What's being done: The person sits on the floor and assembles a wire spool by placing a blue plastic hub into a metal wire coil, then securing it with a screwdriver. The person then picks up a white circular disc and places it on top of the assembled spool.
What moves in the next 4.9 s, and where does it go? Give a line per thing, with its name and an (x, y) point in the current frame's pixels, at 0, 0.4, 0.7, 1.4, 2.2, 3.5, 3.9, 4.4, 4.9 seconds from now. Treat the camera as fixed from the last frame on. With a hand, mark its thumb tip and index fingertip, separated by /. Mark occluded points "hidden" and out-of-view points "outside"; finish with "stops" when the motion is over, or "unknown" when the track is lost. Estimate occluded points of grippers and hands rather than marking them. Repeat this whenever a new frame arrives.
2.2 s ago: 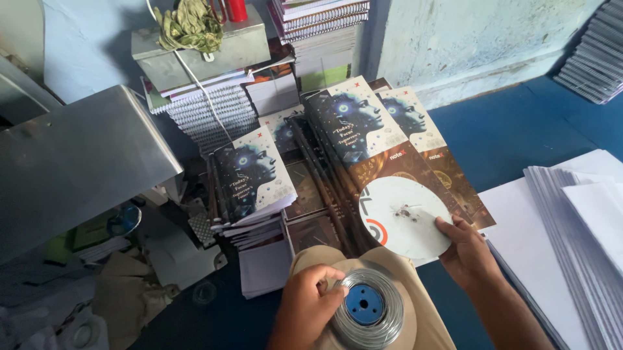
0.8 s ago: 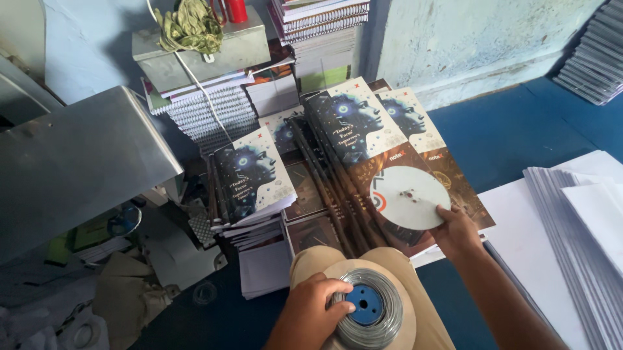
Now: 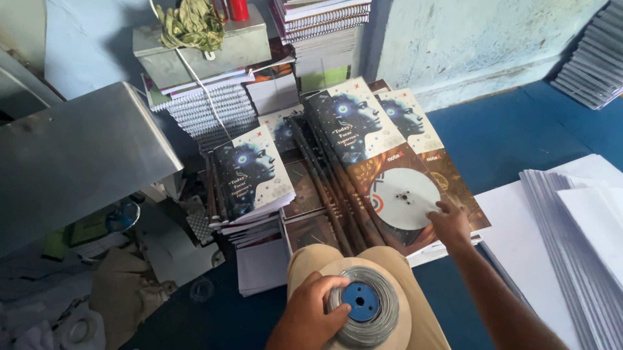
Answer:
right hand: (429, 215)/(439, 204) (398, 249)/(390, 231) (381, 306)/(362, 276) (382, 310)/(362, 282) (384, 306)/(372, 281) (382, 318)/(371, 284) (383, 333)/(374, 282) (386, 334)/(369, 282) (385, 332)/(368, 282)

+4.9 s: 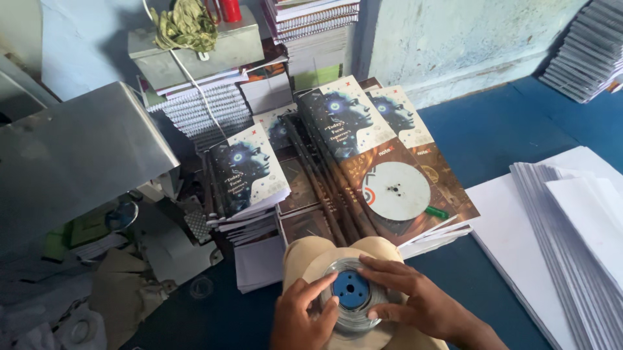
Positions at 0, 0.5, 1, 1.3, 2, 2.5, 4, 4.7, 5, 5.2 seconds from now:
white circular disc with orange and grey print: (396, 191) (396, 191) (396, 191) (396, 191) (394, 175) (363, 216) (348, 292) stops
left hand: (336, 303)/(335, 271) (337, 306)/(334, 272) (336, 304)/(331, 271) (335, 304)/(331, 271) (336, 303)/(331, 270) (337, 302)/(331, 272) (310, 313)/(311, 289) (309, 287)/(311, 300) stops
right hand: (372, 316)/(356, 270) (396, 240)/(386, 229) (421, 212)/(417, 221) (417, 210)/(413, 214) (425, 194)/(420, 198) (418, 227)/(411, 230) (402, 283)/(401, 293) (397, 284)/(394, 273) (392, 287)/(392, 253) (392, 287)/(391, 257)

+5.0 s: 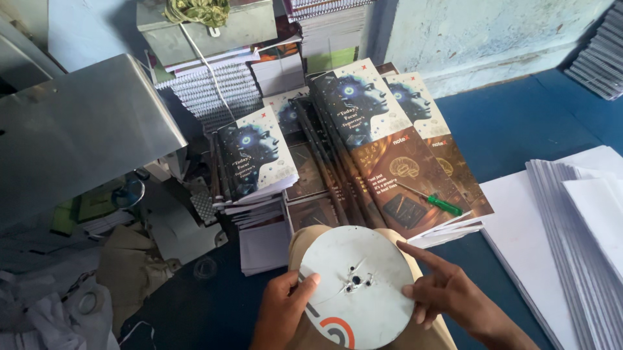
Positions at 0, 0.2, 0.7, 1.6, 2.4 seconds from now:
right hand: (404, 283)/(405, 248) (405, 283)/(403, 252) (405, 287)/(401, 254) (409, 295)/(407, 260) (409, 299)/(414, 270)

